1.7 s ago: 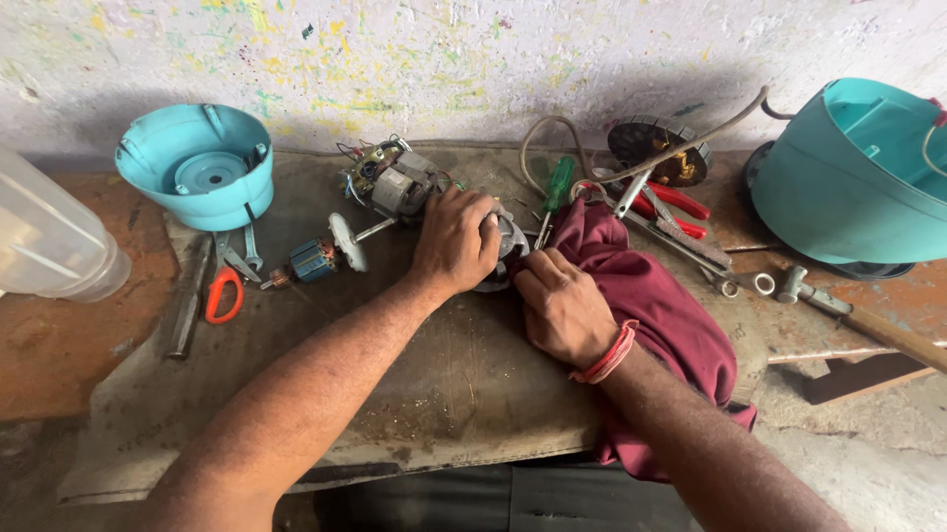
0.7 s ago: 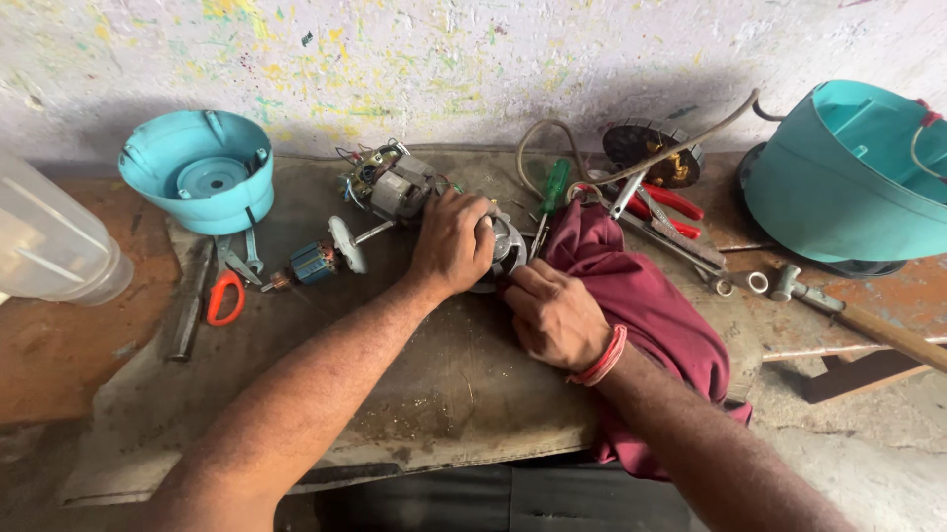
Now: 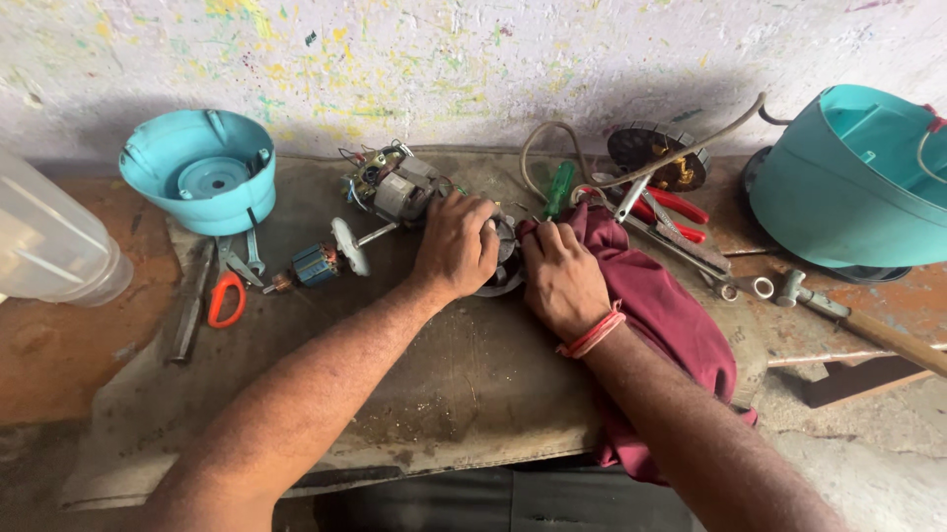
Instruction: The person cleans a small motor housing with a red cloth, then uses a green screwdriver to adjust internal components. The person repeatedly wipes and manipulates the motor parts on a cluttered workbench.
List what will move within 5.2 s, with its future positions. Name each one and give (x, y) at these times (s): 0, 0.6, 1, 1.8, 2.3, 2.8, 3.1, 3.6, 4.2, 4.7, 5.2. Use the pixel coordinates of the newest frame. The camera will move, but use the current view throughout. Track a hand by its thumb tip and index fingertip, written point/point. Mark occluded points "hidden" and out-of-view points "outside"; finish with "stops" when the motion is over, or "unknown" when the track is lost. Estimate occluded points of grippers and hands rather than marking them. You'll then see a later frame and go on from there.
dark red cloth: (661, 325) (668, 327) (662, 325) (666, 323) (674, 318) (679, 305) (676, 303) (676, 323) (667, 321) (674, 325) (678, 331)
left hand: (491, 226)/(495, 214) (491, 222)/(495, 215) (491, 222)/(497, 213) (493, 223)/(498, 213) (498, 222)/(499, 211) (501, 265)/(513, 206) (516, 259)/(505, 192) (515, 230)/(512, 211) (508, 226)/(509, 209) (510, 228)/(513, 214) (506, 224)/(507, 206)
right hand: (537, 273)/(526, 237) (540, 251)/(539, 242) (525, 250)/(532, 248) (523, 249)/(528, 243) (554, 255)/(549, 249) (593, 237)/(597, 253) (579, 238)/(593, 250) (533, 259)/(527, 237) (537, 261)/(541, 260) (539, 256)/(537, 243) (569, 233)/(565, 218)

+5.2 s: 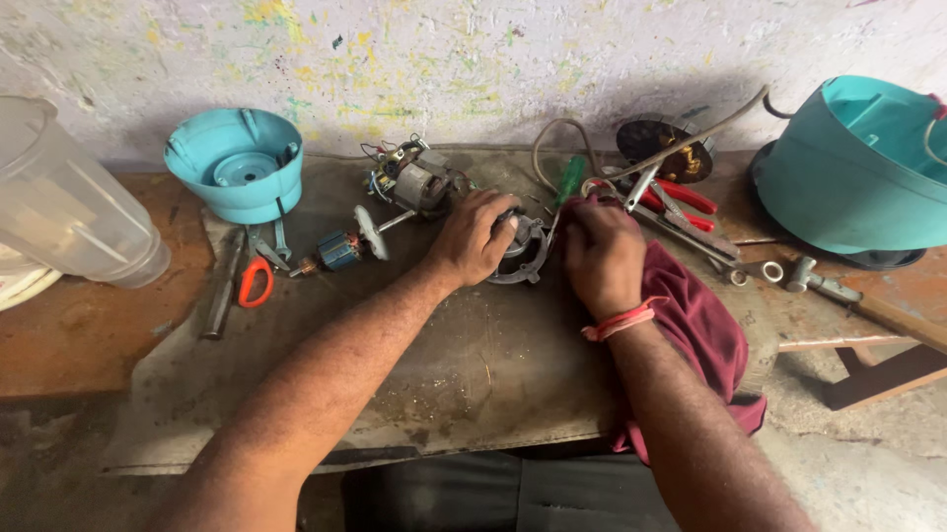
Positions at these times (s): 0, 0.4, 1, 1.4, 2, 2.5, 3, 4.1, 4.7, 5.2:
dark red cloth: (682, 319) (672, 315) (670, 314) (684, 320) (676, 318) (667, 315) (674, 319) (657, 316) (657, 316) (684, 321)
left hand: (513, 219)/(514, 202) (510, 219)/(513, 207) (512, 219)/(515, 207) (521, 248)/(520, 204) (529, 233)/(500, 198) (518, 226)/(504, 204) (520, 227)/(506, 201) (517, 228)/(505, 204) (517, 228)/(503, 205) (497, 261)/(512, 204)
right hand: (574, 225)/(570, 211) (549, 276)/(543, 269) (549, 267)/(548, 258) (607, 242)/(593, 240) (578, 250)/(572, 227) (538, 275)/(537, 263) (552, 260)/(544, 243) (529, 296)/(529, 282) (536, 293)/(528, 276) (611, 247)/(601, 234)

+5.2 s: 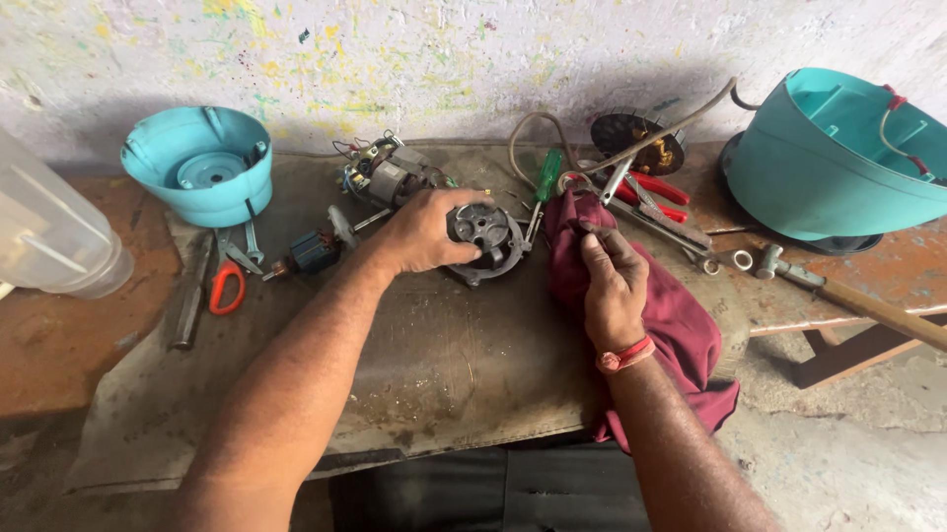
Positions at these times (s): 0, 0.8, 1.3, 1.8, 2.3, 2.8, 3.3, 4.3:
round grey metal motor housing: (482, 241) (496, 237) stops
dark red cloth: (663, 310) (650, 303) (640, 302) (640, 306) (647, 309) (634, 308) (650, 309) (645, 303)
left hand: (477, 257)/(491, 200) (505, 224)/(496, 198) (496, 217)/(490, 201) (498, 216)/(494, 200) (495, 217)/(490, 201) stops
right hand: (590, 239)/(580, 227) (541, 234)/(540, 225) (513, 286)/(510, 278) (516, 279)/(519, 271) (535, 250)/(536, 248) (487, 286)/(488, 280) (554, 209)/(557, 200) (522, 242)/(520, 234)

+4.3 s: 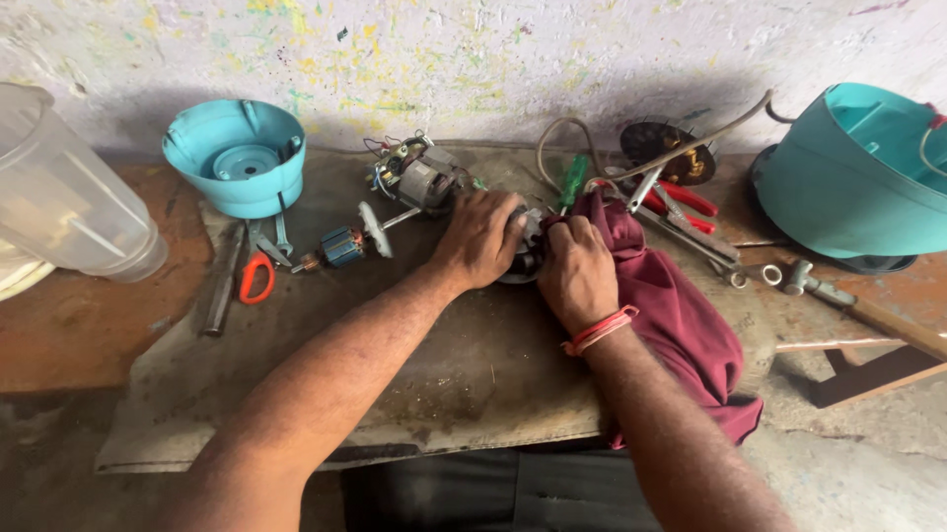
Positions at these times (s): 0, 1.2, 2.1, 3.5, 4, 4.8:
round grey metal motor housing: (524, 242) (510, 233) (511, 230) (504, 239) (510, 241) (512, 239)
dark red cloth: (673, 315) (660, 311) (658, 313) (679, 297) (654, 312) (673, 275)
green-handled screwdriver: (570, 194) (570, 194) (570, 194) (565, 192) (624, 131) (612, 168)
left hand: (517, 220)/(516, 204) (525, 274)/(509, 172) (525, 272)/(511, 173) (520, 278)/(519, 181) (523, 283)/(518, 184) (529, 284)/(517, 178)
right hand: (549, 248)/(547, 239) (526, 251)/(511, 253) (544, 231)/(533, 211) (559, 208)/(572, 199) (573, 157)/(576, 144) (540, 211)/(547, 198)

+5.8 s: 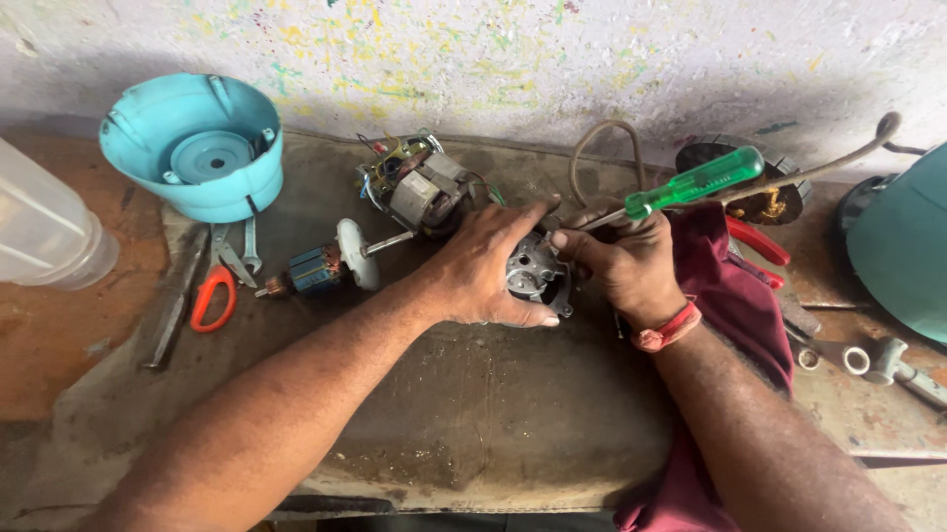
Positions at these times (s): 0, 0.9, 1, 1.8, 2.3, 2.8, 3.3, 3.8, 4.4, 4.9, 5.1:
round grey metal motor housing: (533, 273) (533, 273) (531, 272) (530, 272) (533, 272) (536, 272) (534, 273) (537, 272) (530, 272) (552, 296) (554, 292)
green-handled screwdriver: (661, 197) (659, 197) (655, 199) (656, 193) (661, 194) (665, 193) (670, 194) (672, 196) (626, 176) (669, 154) (596, 177)
left hand: (548, 326)/(542, 200) (547, 327)/(546, 195) (546, 326)/(546, 195) (546, 324)/(545, 194) (549, 322)/(542, 193) (548, 323)/(542, 197) (550, 324)/(544, 195) (551, 323)/(543, 197) (545, 321)/(544, 196) (551, 364)/(606, 251) (553, 358)/(600, 232)
right hand: (561, 236)/(573, 232) (556, 233)/(570, 232) (553, 239)/(566, 235) (556, 233)/(564, 234) (553, 239)/(564, 237) (558, 235)/(566, 234) (566, 232)/(572, 223) (571, 233)/(579, 226) (565, 247)/(572, 254) (605, 202)/(605, 221) (611, 202)/(620, 196)

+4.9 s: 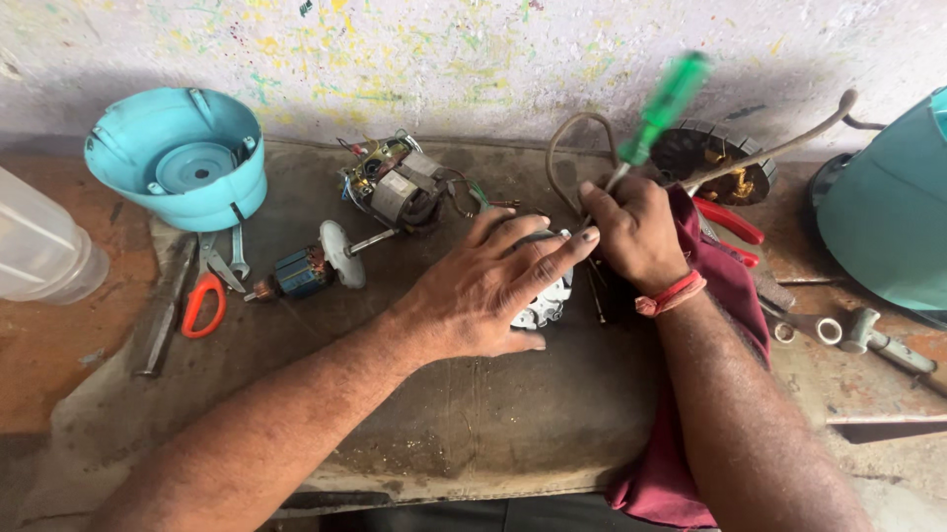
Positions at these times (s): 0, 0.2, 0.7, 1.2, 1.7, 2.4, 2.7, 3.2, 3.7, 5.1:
round grey metal motor housing: (539, 287) (540, 282) (524, 274) (521, 279) (519, 282) (522, 279) (515, 285) (515, 282) (513, 286) (508, 271)
dark red cloth: (713, 325) (713, 325) (693, 377) (684, 390) (687, 399) (688, 422) (681, 398) (669, 429) (682, 394) (812, 321)
green-handled screwdriver: (642, 142) (573, 167) (496, 237) stops
left hand: (541, 354)/(587, 240) (543, 348)/(581, 221) (541, 325)/(542, 185) (539, 328)/(548, 200) (530, 305)/(549, 190) (541, 325)/(550, 200) (537, 309)/(553, 201) (539, 330)/(545, 200) (526, 297)/(547, 202) (533, 323)/(527, 178)
right hand: (589, 192)/(590, 212) (596, 193)/(604, 186) (700, 242)/(746, 226) (693, 235)/(693, 253) (538, 290)/(529, 256) (622, 243)/(620, 226) (547, 286)/(534, 268) (615, 256)/(601, 240) (544, 318)/(534, 278) outside

